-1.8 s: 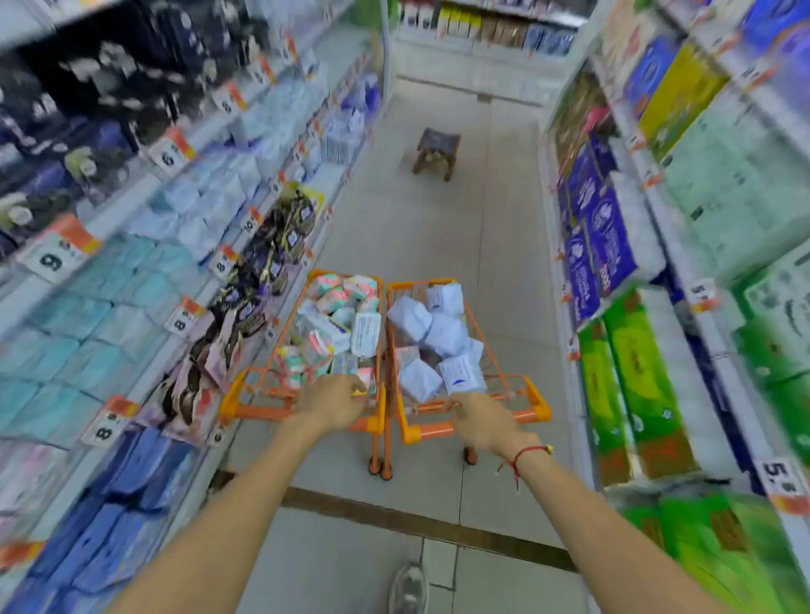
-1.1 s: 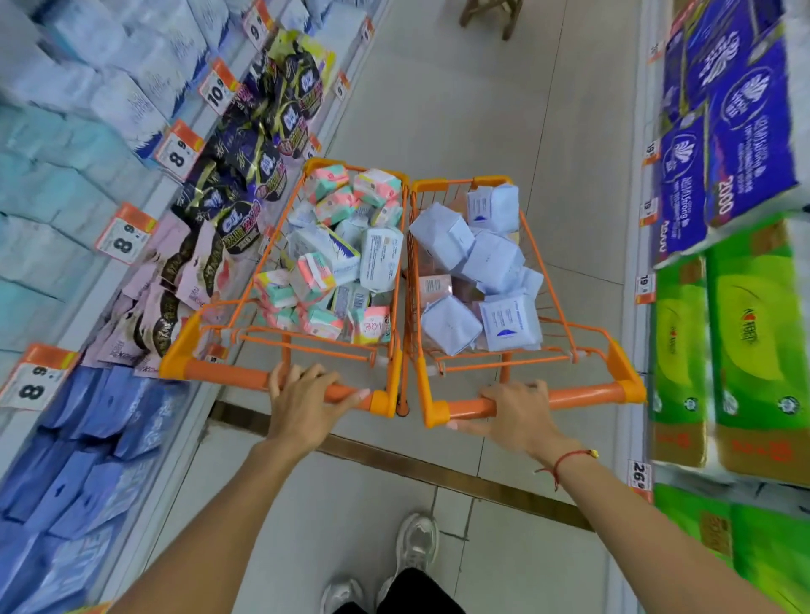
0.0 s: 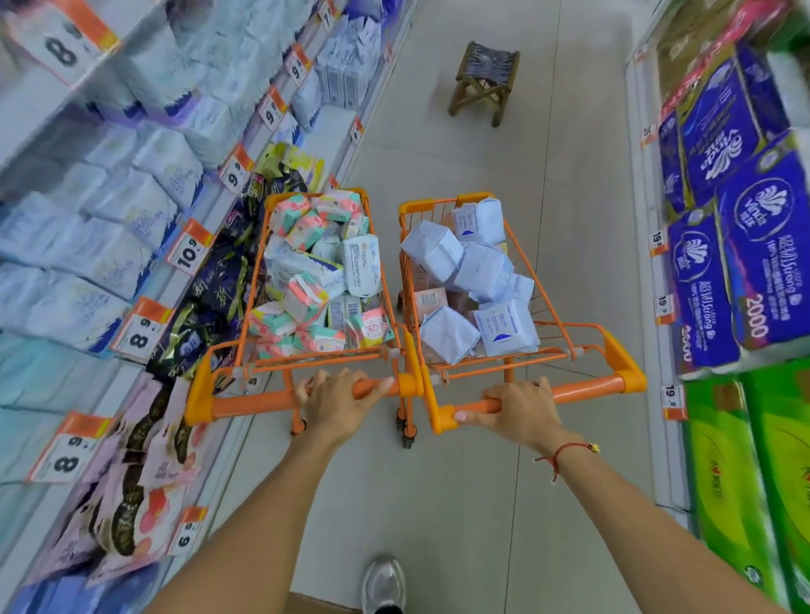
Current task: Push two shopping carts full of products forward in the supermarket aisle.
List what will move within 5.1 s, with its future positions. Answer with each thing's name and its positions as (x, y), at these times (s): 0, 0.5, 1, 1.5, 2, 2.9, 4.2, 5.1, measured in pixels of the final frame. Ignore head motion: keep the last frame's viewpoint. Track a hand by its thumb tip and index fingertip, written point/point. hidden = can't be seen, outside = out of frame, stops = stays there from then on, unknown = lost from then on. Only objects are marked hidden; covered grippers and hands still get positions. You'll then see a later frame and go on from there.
orange shopping cart with pink and green packs: (314, 304) (325, 249) (347, 197) (383, 148) (394, 116) (391, 108) stops
orange shopping cart with blue packs: (481, 306) (499, 207) (522, 118) (532, 61) (538, 18) (556, 18) (668, 31) outside
light blue BLUE pack: (478, 222) (496, 124) (519, 38) outside outside outside outside outside
light blue BLUE pack: (433, 249) (452, 159) (478, 79) (493, 28) outside outside outside outside
light blue BLUE pack: (482, 272) (498, 172) (519, 88) (531, 34) outside outside (678, 6) outside
light blue BLUE pack: (519, 290) (532, 180) (552, 85) (562, 26) outside outside (708, 13) outside
light blue BLUE pack: (505, 328) (517, 223) (537, 132) (549, 75) (553, 29) (572, 32) (671, 50) outside
left hand: (389, 376)/(371, 394) (420, 261)/(407, 282) (459, 167)/(446, 188) (485, 98)/(471, 119) (502, 44)/(485, 66) (567, 36)/(552, 48) (639, 54)/(634, 60) outside
right hand: (462, 418)/(493, 419) (479, 278)/(508, 289) (512, 174)/(541, 181) (535, 102)/(559, 111) (545, 51)/(566, 55) (565, 53)/(574, 62) (667, 59)/(663, 77) outside

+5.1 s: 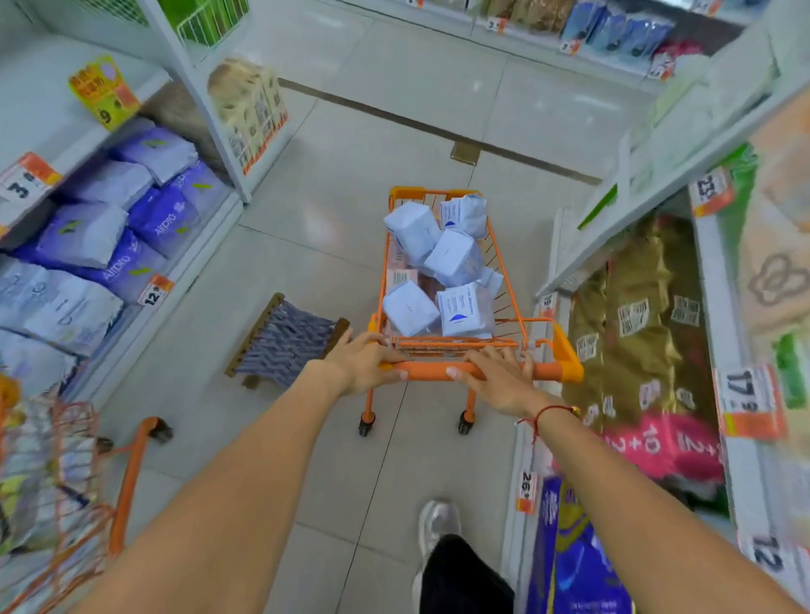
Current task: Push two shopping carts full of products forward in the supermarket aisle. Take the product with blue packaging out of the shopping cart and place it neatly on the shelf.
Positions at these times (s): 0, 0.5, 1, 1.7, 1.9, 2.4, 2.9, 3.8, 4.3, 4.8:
orange shopping cart with blue packs: (449, 291) (422, 180) (353, 130) (268, 117) (268, 118) (256, 81) (203, 70) (244, 151) stops
light blue BLUE pack: (463, 215) (419, 102) (318, 47) (192, 51) (187, 57) (162, 36) (107, 37) (165, 117) (167, 119) (137, 84)
light blue BLUE pack: (413, 229) (381, 127) (296, 89) (205, 96) (206, 100) (193, 71) (143, 72) (203, 138) stops
light blue BLUE pack: (453, 258) (420, 146) (338, 93) (239, 79) (236, 81) (224, 36) (168, 25) (236, 113) stops
light blue BLUE pack: (490, 280) (453, 153) (369, 87) (259, 60) (254, 60) hidden hidden hidden hidden hidden
light blue BLUE pack: (464, 310) (439, 195) (375, 133) (288, 97) (284, 94) (267, 38) (211, 19) (281, 97) stops
left hand: (405, 371)/(407, 355) (412, 235)/(408, 242) (388, 173)/(374, 191) (351, 114)/(346, 133) (353, 101)/(348, 123) (231, 103)/(234, 113) (67, 89)/(88, 101) (164, 125)/(154, 111) (166, 124)/(155, 104) (143, 118)/(98, 55)
right hand: (450, 366)/(461, 369) (442, 228)/(449, 231) (402, 155)/(411, 161) (341, 95)/(336, 96) (342, 85)/(329, 86) (293, 56)/(290, 67) (172, 94)/(167, 106) (168, 125)/(152, 101) (167, 124)/(154, 103) (124, 57)/(141, 76)

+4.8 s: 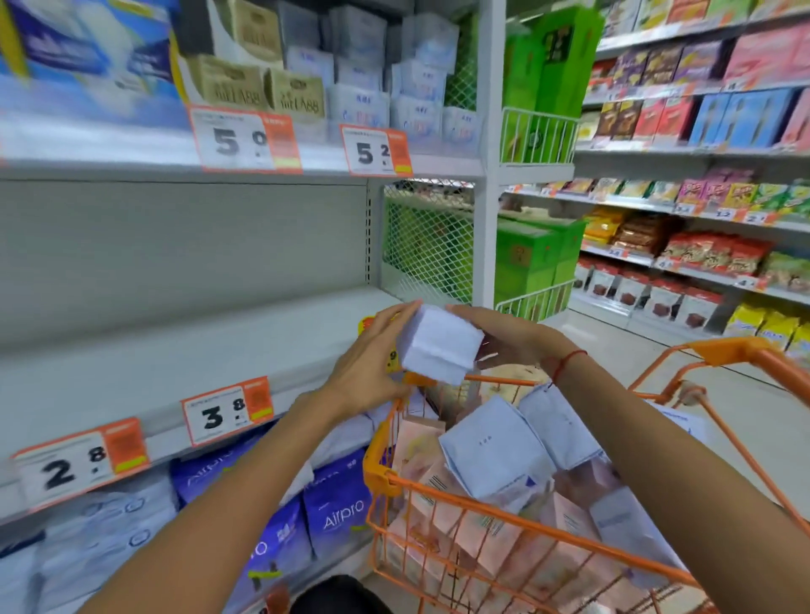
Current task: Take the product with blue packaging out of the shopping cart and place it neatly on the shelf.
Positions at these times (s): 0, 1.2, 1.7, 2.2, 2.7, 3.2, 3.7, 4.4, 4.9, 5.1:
light blue BLUE pack: (439, 343) (339, 283) (343, 292) (324, 334) (299, 275) (304, 300) (304, 300) (304, 295) (301, 270) (307, 271)
light blue BLUE pack: (495, 452) (495, 452) (495, 452) (487, 444) (423, 293) (351, 289) (352, 303) (343, 304) (315, 296) (319, 297)
left hand: (418, 386)/(415, 301) (360, 315)/(346, 297) (352, 302)/(339, 283) (340, 356)/(317, 318) (309, 278)/(286, 263) (307, 307)/(304, 290) (300, 305)/(294, 283) (293, 306)/(294, 282) (319, 308)/(305, 279) (321, 307)/(309, 282)
right hand: (444, 310)/(450, 336) (359, 290)/(353, 280) (439, 363)/(424, 360) (458, 442)/(462, 441) (421, 281)/(410, 280) (352, 308)/(346, 281) (362, 291)/(347, 283) (354, 309)/(340, 281) (322, 306)/(310, 292) (331, 304)/(317, 294)

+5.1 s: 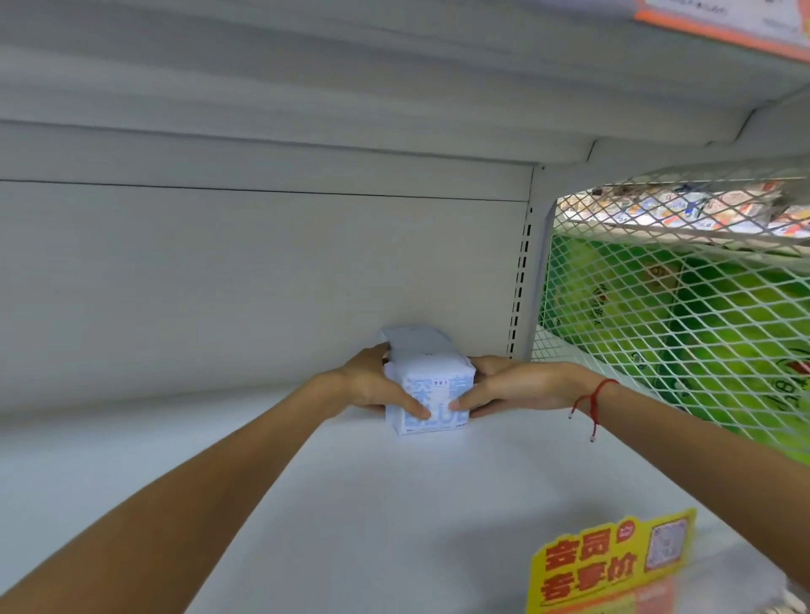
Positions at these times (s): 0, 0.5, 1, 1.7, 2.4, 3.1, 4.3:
light blue BLUE pack: outside outside outside outside outside outside (395, 422)
left hand: (431, 416)/(417, 358) (451, 415)/(411, 368) (420, 396)/(424, 389) outside unknown
right hand: (451, 409)/(427, 384) (483, 398)/(487, 348) (490, 395)/(488, 384) outside unknown

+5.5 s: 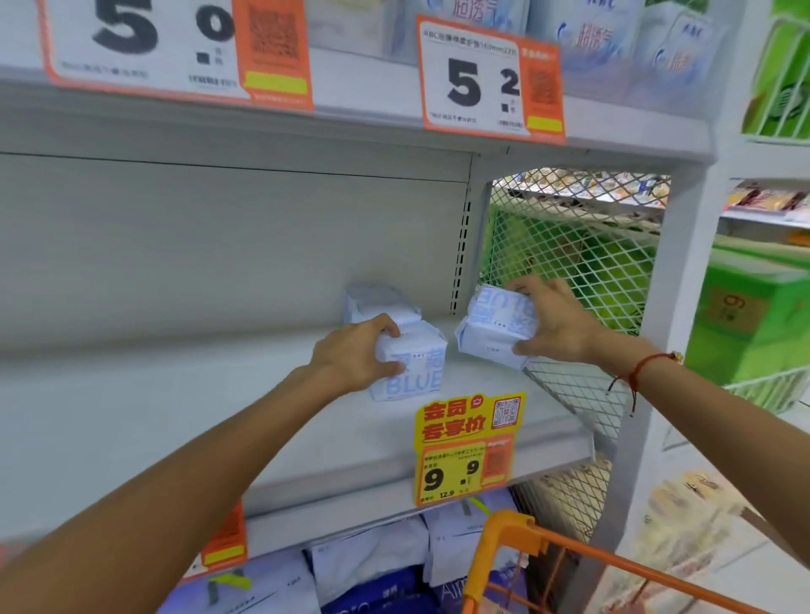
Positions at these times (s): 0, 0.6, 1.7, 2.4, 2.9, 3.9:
light blue BLUE pack: (409, 361) (421, 368) (412, 341) (396, 337) (398, 340) (393, 350)
light blue BLUE pack: (497, 325) (465, 309) (435, 391) (406, 394) (413, 397) (413, 397)
left hand: (405, 362)/(394, 332) (465, 267)/(452, 284) (376, 350)/(404, 341) (407, 363)/(389, 339) (416, 343)/(384, 331) outside
right hand: (514, 351)/(511, 286) (505, 319)/(479, 275) (469, 394)/(431, 359) (438, 394)/(416, 373) (483, 355)/(474, 333) outside

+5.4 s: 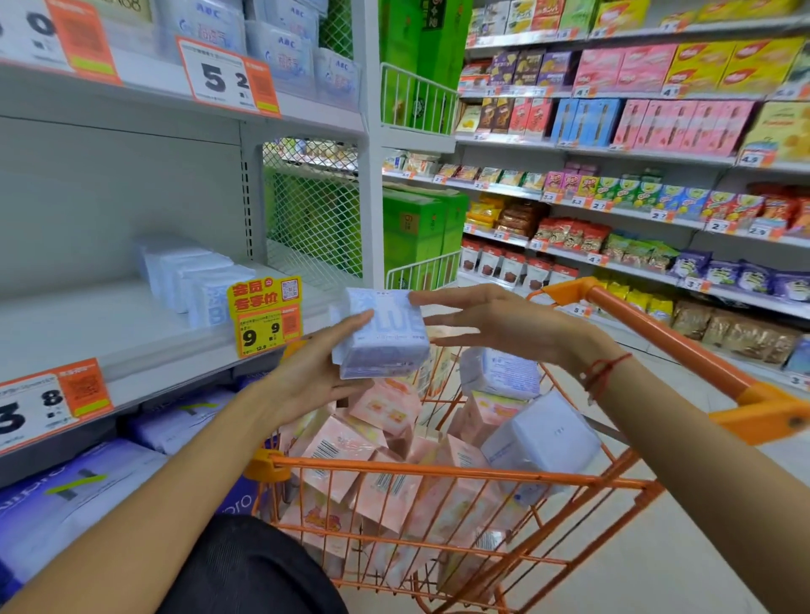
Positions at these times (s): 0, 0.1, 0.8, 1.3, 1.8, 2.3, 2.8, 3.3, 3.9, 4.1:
light blue BLUE pack: (381, 332) (373, 330) (351, 325) (339, 320) (264, 248) (145, 212) (161, 225) (171, 199) (135, 199) (115, 203)
light blue BLUE pack: (501, 373) (501, 373) (437, 395) (403, 291) (320, 182) (264, 204) (256, 225) (248, 235) (245, 239) (233, 236)
left hand: (379, 323)/(384, 325) (371, 328)/(372, 324) (351, 320)/(349, 322) (340, 309)/(328, 312) (263, 243)/(262, 245) (150, 214)/(143, 217) (168, 228)/(159, 222) (168, 203)/(175, 205) (161, 220)/(115, 199) (142, 224)/(87, 202)
right hand: (444, 317)/(412, 300) (472, 315)/(459, 315) (445, 396)/(452, 370) (438, 278)/(437, 296) (359, 220)/(348, 234) (271, 238)/(296, 229) (286, 266)/(295, 247) (269, 252)/(234, 228) (265, 259)/(248, 239) (248, 252)/(237, 234)

